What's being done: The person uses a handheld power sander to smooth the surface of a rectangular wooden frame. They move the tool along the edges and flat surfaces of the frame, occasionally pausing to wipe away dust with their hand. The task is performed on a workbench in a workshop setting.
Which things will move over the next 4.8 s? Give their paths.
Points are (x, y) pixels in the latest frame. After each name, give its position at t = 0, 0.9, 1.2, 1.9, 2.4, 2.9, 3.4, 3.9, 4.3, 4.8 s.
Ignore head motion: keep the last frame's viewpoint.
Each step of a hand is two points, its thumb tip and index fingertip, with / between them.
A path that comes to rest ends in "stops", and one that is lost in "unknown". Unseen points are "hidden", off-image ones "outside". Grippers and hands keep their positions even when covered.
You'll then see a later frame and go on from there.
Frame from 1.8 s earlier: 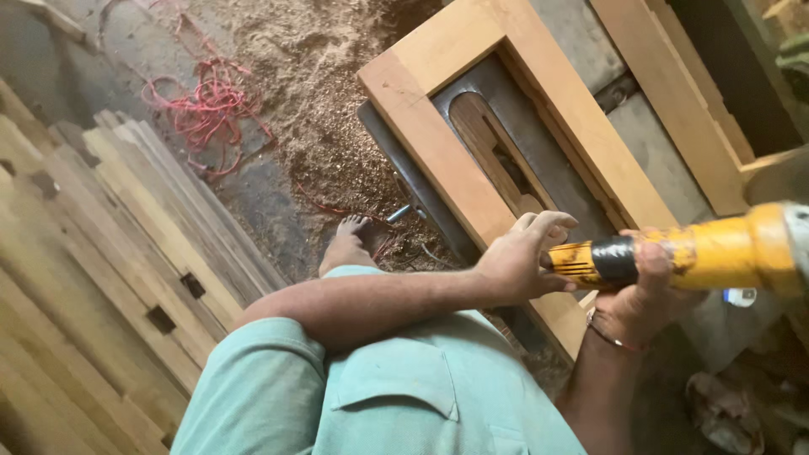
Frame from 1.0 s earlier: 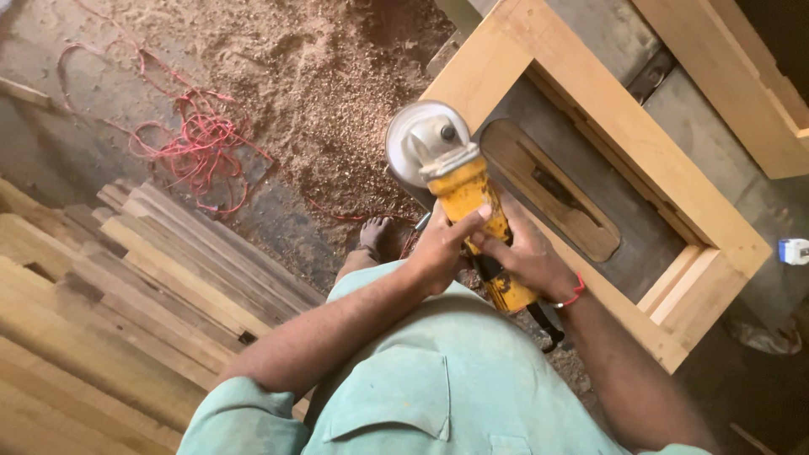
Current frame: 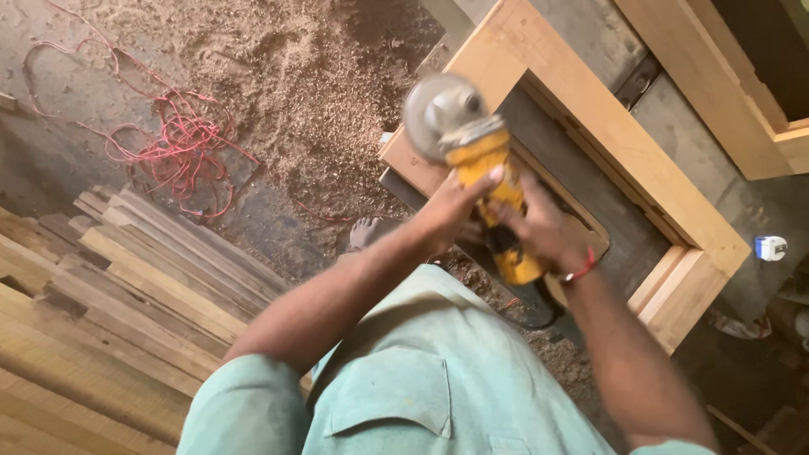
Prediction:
yellow handheld power sander: (482, 168) (529, 255) (469, 220) (575, 121) (509, 138) (570, 118) (559, 127) (574, 97) (505, 159) (558, 101)
left hand: (495, 172)/(500, 169) (548, 285)/(550, 274) (489, 234)/(493, 229) (596, 120)/(594, 121) (529, 144)/(529, 150) (590, 118)/(590, 119) (583, 133)/(584, 133) (593, 101)/(590, 106) (526, 166)/(523, 163) (582, 97)/(579, 103)
right hand: (493, 204)/(502, 164) (532, 296)/(545, 248) (482, 255)/(495, 205) (580, 137)/(582, 109) (513, 169)/(514, 152) (575, 139)/(578, 114) (565, 152)/(576, 122) (578, 118)/(581, 93) (510, 194)/(521, 163) (565, 117)/(567, 92)

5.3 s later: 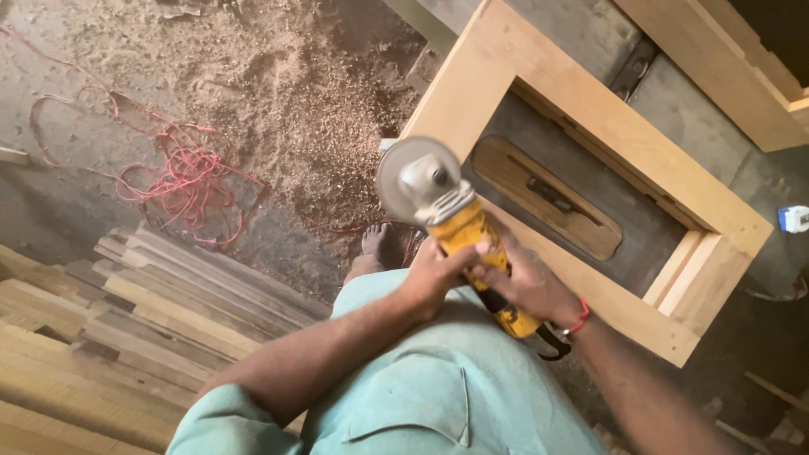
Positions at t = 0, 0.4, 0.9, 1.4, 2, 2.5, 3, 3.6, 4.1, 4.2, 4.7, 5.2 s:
yellow handheld power sander: (461, 231) (450, 243) (512, 82) (572, 134) (419, 217) (420, 224) (542, 92) (727, 266) (724, 326) (732, 312) (731, 316) (742, 303)
left hand: (480, 247)/(481, 235) (468, 266)/(471, 251) (529, 83)/(530, 85) (597, 137)/(595, 135) (435, 228)/(434, 214) (434, 235)/(435, 219) (560, 90)/(563, 92) (747, 279)/(736, 274) (738, 342)/(723, 324) (744, 329)/(727, 315) (743, 331)/(726, 316) (751, 322)/(728, 305)
right hand: (476, 267)/(482, 215) (467, 280)/(475, 219) (524, 105)/(523, 78) (582, 152)/(585, 122) (432, 250)/(439, 204) (440, 274)/(447, 201) (544, 131)/(568, 79) (730, 301)/(748, 267) (725, 364)/(736, 328) (736, 352)/(744, 311) (737, 355)/(736, 315) (751, 344)/(759, 304)

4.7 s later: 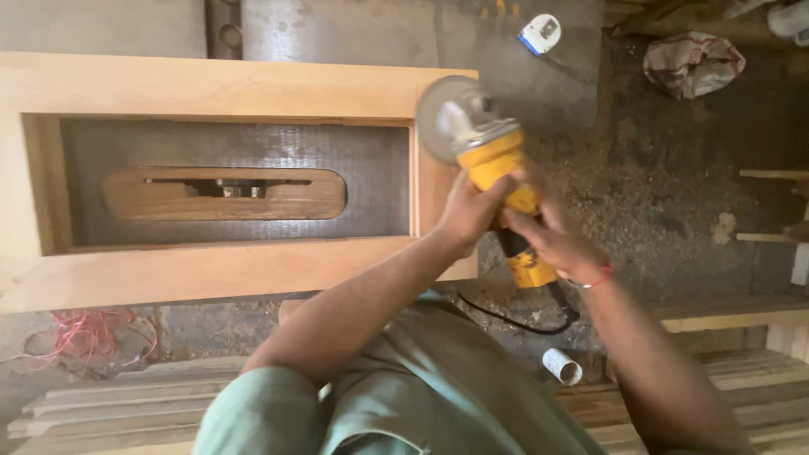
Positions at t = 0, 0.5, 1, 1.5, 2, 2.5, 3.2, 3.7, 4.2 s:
yellow handheld power sander: (496, 171) (482, 155) (493, 138) (490, 184) (492, 187) (479, 160) (494, 169) (475, 136) (478, 309)
left hand: (511, 180)/(508, 169) (502, 168)/(495, 159) (509, 141)/(509, 138) (507, 190)/(500, 181) (510, 195)/(503, 188) (492, 162)/(490, 162) (508, 177)/(498, 170) (490, 135)/(493, 140) (489, 324)/(488, 303)
right hand: (510, 213)/(507, 164) (498, 196)/(500, 142) (502, 175)/(508, 125) (499, 223)/(504, 172) (507, 227)/(507, 179) (495, 213)/(501, 155) (505, 223)/(503, 166) (485, 191)/(491, 136) (478, 357)/(492, 305)

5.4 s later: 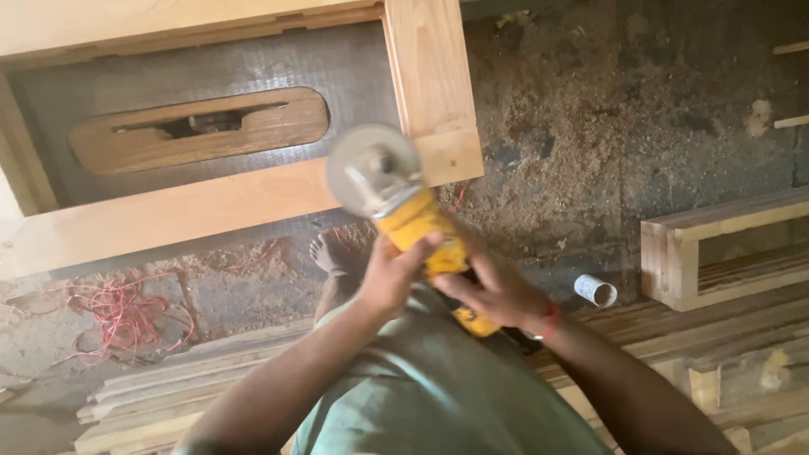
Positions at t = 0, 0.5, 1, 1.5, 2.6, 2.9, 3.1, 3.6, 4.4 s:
yellow handheld power sander: (416, 229) (537, 217) (478, 43) (488, 206) (438, 220) (216, 222) (59, 233) outside (485, 37)
left hand: (435, 236)/(436, 217) (557, 240)/(543, 217) (499, 46)/(495, 50) (509, 221)/(506, 207) (455, 235)/(462, 215) (212, 225)/(227, 199) (42, 233)/(77, 207) outside (519, 32)/(518, 52)
right hand: (436, 279)/(436, 214) (549, 270)/(554, 217) (491, 99)/(496, 35) (500, 259)/(500, 201) (460, 273)/(458, 220) (254, 263)/(241, 201) (106, 272)/(88, 214) outside (472, 83)/(494, 39)

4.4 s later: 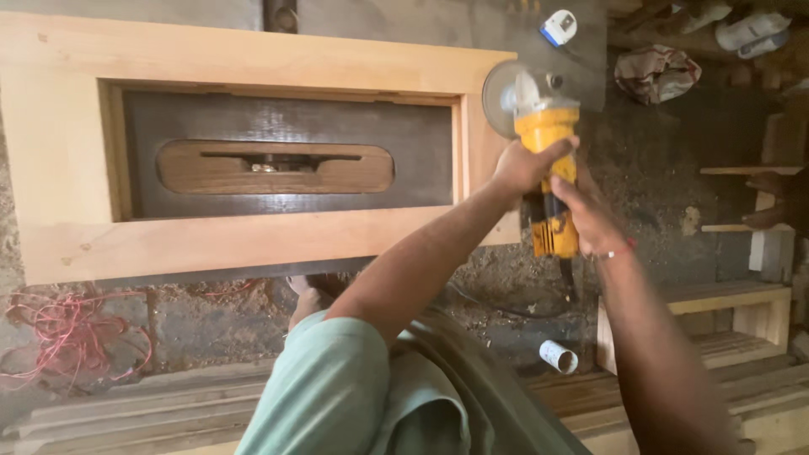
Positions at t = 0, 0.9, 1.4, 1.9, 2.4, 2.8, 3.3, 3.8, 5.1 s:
yellow handheld power sander: (546, 144) (148, 288) (122, 110) (150, 290) (190, 236) (571, 269) (658, 436) (694, 422) (231, 251)
rectangular wooden frame: (278, 152) (278, 152) (278, 152) (278, 152) (278, 152) (283, 138) (265, 187) (290, 114) (248, 172)
left hand: (572, 145)/(560, 154) (143, 289)/(177, 262) (173, 264)/(64, 221) (161, 307)/(198, 279) (256, 333)/(246, 292) (303, 258)/(317, 193) (242, 185)/(287, 123) (305, 69)/outside (257, 285)/(277, 249)
right hand: (551, 179)/(551, 146) (204, 313)/(174, 248) (142, 159)/(153, 105) (195, 333)/(173, 256) (217, 314)/(212, 257) (536, 324)/(543, 282) (683, 430)/(703, 396) (697, 424)/(710, 400) (266, 315)/(245, 238)

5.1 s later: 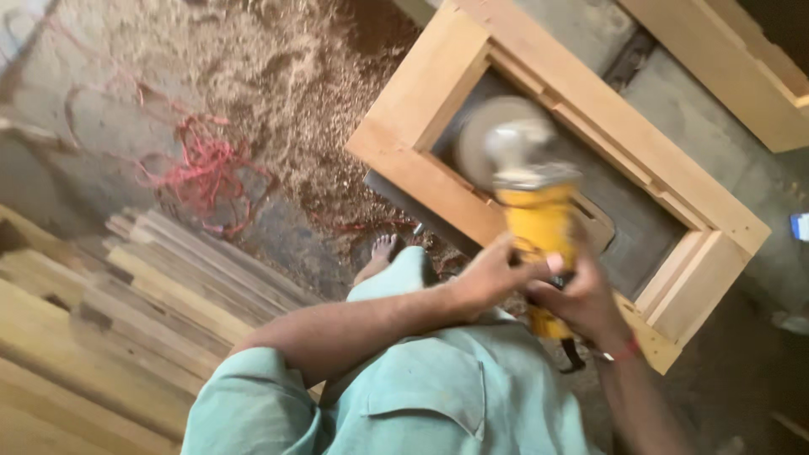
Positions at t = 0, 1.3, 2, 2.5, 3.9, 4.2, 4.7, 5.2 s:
yellow handheld power sander: (538, 221) (444, 160) (476, 124) (554, 93) (408, 183) (389, 213) (485, 143) (405, 199)
left hand: (561, 263)/(559, 243) (455, 167)/(459, 156) (494, 123)/(495, 116) (577, 89)/(579, 95) (423, 188)/(422, 176) (400, 222)/(400, 206) (505, 147)/(502, 142) (419, 214)/(416, 199)
right hand: (529, 284)/(551, 219) (458, 214)/(485, 153) (487, 159)/(498, 123) (557, 118)/(565, 85) (425, 225)/(440, 172) (415, 258)/(421, 194) (494, 183)/(504, 153) (424, 245)/(434, 179)

